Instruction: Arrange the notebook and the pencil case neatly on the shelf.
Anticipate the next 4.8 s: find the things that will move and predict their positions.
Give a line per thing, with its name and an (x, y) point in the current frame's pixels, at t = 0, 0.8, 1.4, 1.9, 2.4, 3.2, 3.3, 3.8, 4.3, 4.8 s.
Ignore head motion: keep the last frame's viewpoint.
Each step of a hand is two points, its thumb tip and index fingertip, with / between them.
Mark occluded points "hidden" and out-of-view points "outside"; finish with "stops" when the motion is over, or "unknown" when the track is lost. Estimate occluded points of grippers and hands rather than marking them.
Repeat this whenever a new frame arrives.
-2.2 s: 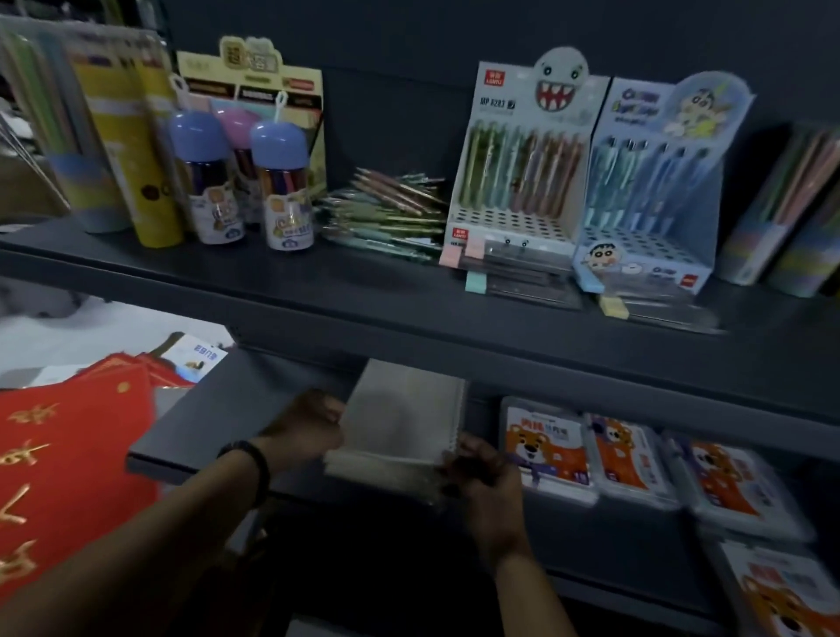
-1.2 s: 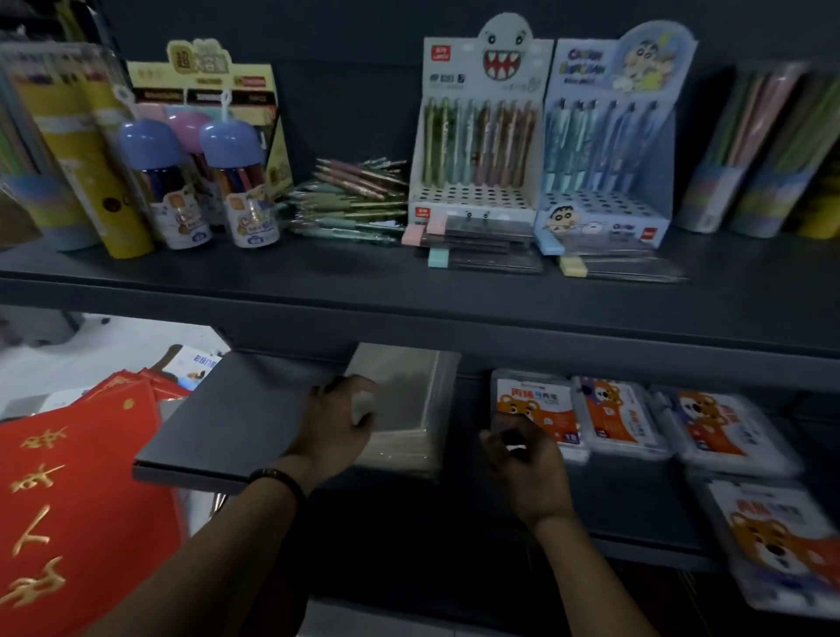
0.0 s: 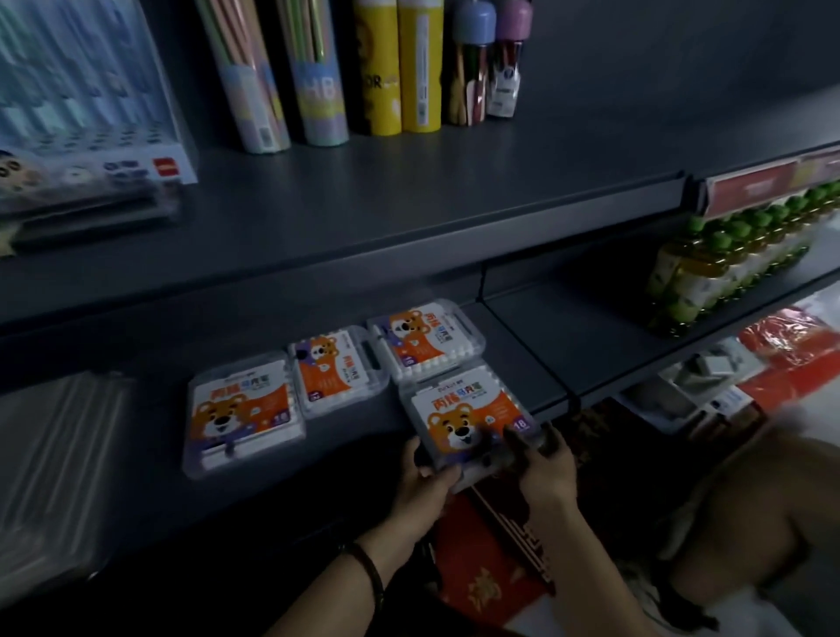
clear marker case with bear label: (469, 418) (449, 365) (429, 340) (427, 331) stops
clear marker case with bear label: (243, 412) (243, 412) (243, 412) (243, 412) (243, 412) (232, 412) (228, 417) (239, 450) (237, 474) (312, 410)
left hand: (456, 462)/(434, 436) (386, 375)/(379, 355) (412, 397)/(400, 358) (394, 372)/(401, 340) (368, 395)/(372, 371) (223, 487)/(194, 456) (215, 496)/(200, 466) (208, 507)/(211, 504) (171, 507)/(176, 504) (236, 441)/(240, 424)
right hand: (505, 437)/(520, 428) (461, 403)/(464, 404) (446, 381)/(438, 378) (440, 359)/(429, 358) (408, 386)/(408, 372) (265, 452)/(249, 447) (263, 452)/(250, 453) (316, 457)/(308, 464) (295, 468)/(299, 484) (353, 419)/(355, 414)

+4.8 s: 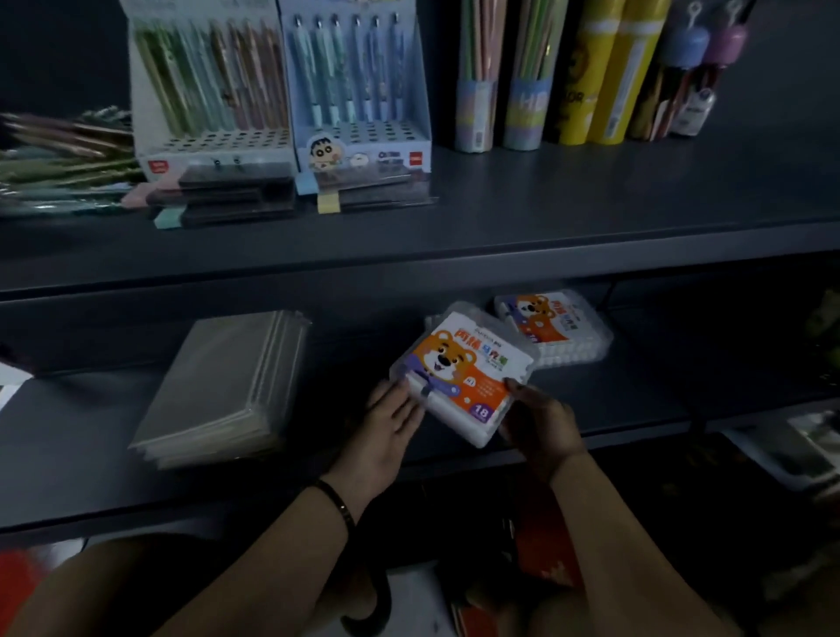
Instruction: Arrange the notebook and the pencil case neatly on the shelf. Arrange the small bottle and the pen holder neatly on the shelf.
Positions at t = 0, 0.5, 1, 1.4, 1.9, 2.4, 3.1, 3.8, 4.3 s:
clear marker case with bear label: (465, 372) (556, 325) (566, 321) stops
left hand: (411, 381)/(407, 369) (535, 369)/(507, 331) (538, 338)/(523, 324) (531, 337)/(518, 327) (457, 381)/(459, 384) (69, 491)/(81, 485) outside outside outside
right hand: (500, 386)/(495, 384) (562, 349)/(561, 353) (562, 354)/(587, 341) (569, 353)/(588, 338) (508, 376)/(501, 365) (135, 387)/(136, 395) outside outside outside

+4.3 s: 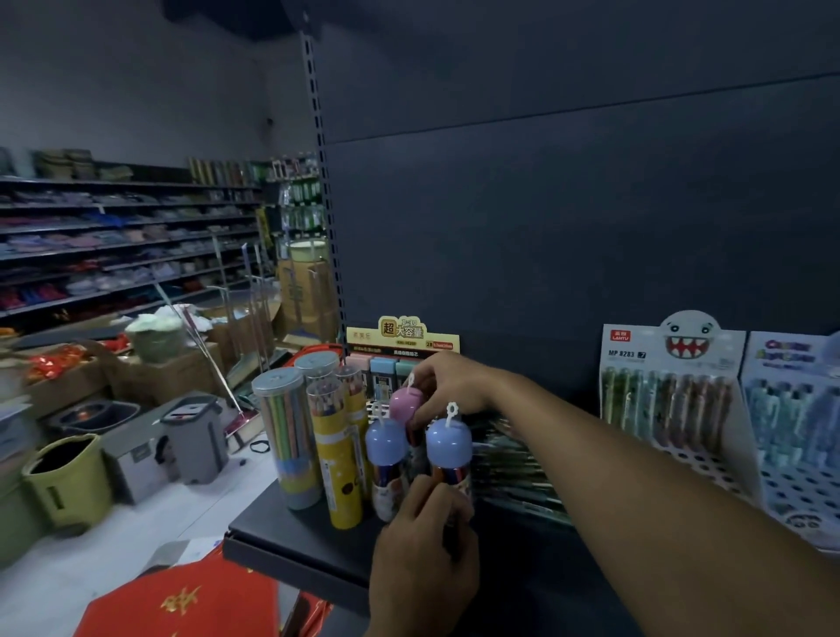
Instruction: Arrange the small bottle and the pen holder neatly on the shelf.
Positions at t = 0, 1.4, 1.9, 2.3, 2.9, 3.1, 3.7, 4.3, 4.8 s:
small bottle with pink cap: (409, 427) outside outside outside outside outside outside stops
left hand: (461, 528)/(463, 525) outside outside outside outside outside outside (457, 599)/(460, 568) (449, 585)/(445, 571)
right hand: (414, 426)/(411, 405) outside outside outside outside outside outside (461, 482)/(482, 441) (425, 463)/(449, 437)

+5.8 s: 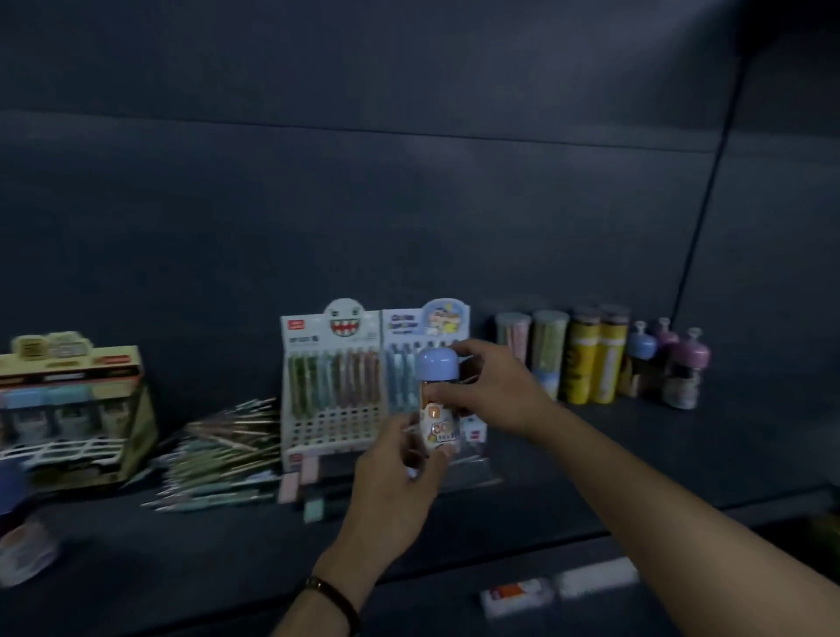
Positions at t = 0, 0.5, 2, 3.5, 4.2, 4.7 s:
small bottle with blue cap: (438, 399) (630, 409) (659, 379) stops
small bottle with blue cap: (16, 523) hidden hidden (15, 514) (275, 415) (527, 399)
left hand: (450, 443)/(433, 419) (649, 468)/(616, 412) (599, 464)/(594, 455) (1, 633)/(1, 624) (282, 475)/(272, 441) (533, 458)/(509, 417)
right hand: (427, 393)/(439, 363) (629, 413)/(640, 386) (588, 406)/(594, 399) outside/(12, 469) (259, 416)/(284, 388) (527, 430)/(542, 399)

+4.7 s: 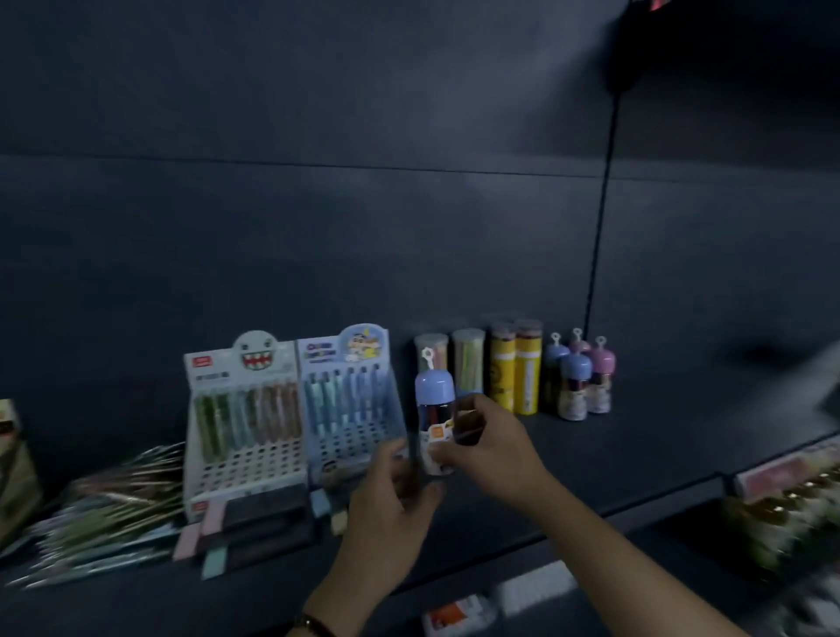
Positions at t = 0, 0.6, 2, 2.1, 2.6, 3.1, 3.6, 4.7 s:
small bottle with blue cap: (436, 420) (609, 408) (596, 400) (596, 400) (596, 400) (596, 400) (596, 400) hidden
flat pencil lead case with blue cap: (335, 499) (335, 499) (335, 499) (335, 499) (328, 501) (326, 520) (319, 511) outside
left hand: (439, 480)/(417, 440) (609, 503)/(584, 474) (346, 528)/(350, 525) (286, 541)/(288, 531) (251, 562)/(235, 519) (216, 529)/(228, 530) (208, 530)/(222, 535) (22, 553)/outside
right hand: (433, 452)/(448, 418) (603, 427)/(610, 422) (410, 465)/(412, 465) (366, 482)/(370, 480) (327, 527)/(327, 486) (326, 521)/(340, 509) (367, 527)/(341, 504) outside

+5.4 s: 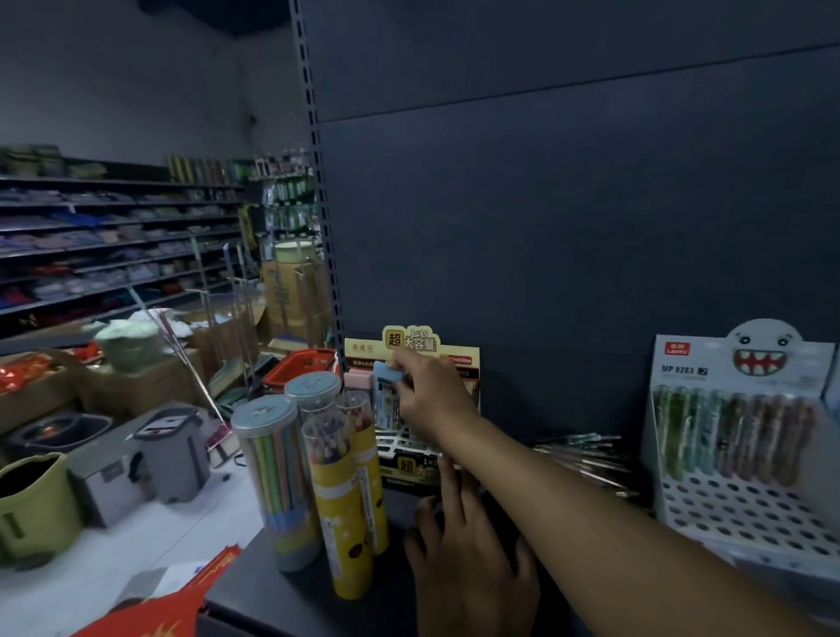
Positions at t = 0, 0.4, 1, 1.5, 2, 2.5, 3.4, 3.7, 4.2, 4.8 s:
yellow tube of colored pencils: (367, 470) (367, 470) (367, 470) (367, 470) (367, 470) (375, 472) (666, 450) outside outside outside
left hand: (523, 518)/(462, 451) (530, 530)/(471, 456) (525, 527)/(468, 454) (531, 550)/(488, 495) (520, 535)/(498, 477) (524, 618)/(500, 596) (753, 564)/(719, 512) outside outside outside
right hand: (403, 380)/(391, 377) (400, 376)/(386, 370) (410, 390)/(393, 390) (403, 406)/(377, 379) (395, 385)/(381, 376) (359, 439)/(347, 396) (699, 391)/(729, 343) outside outside outside

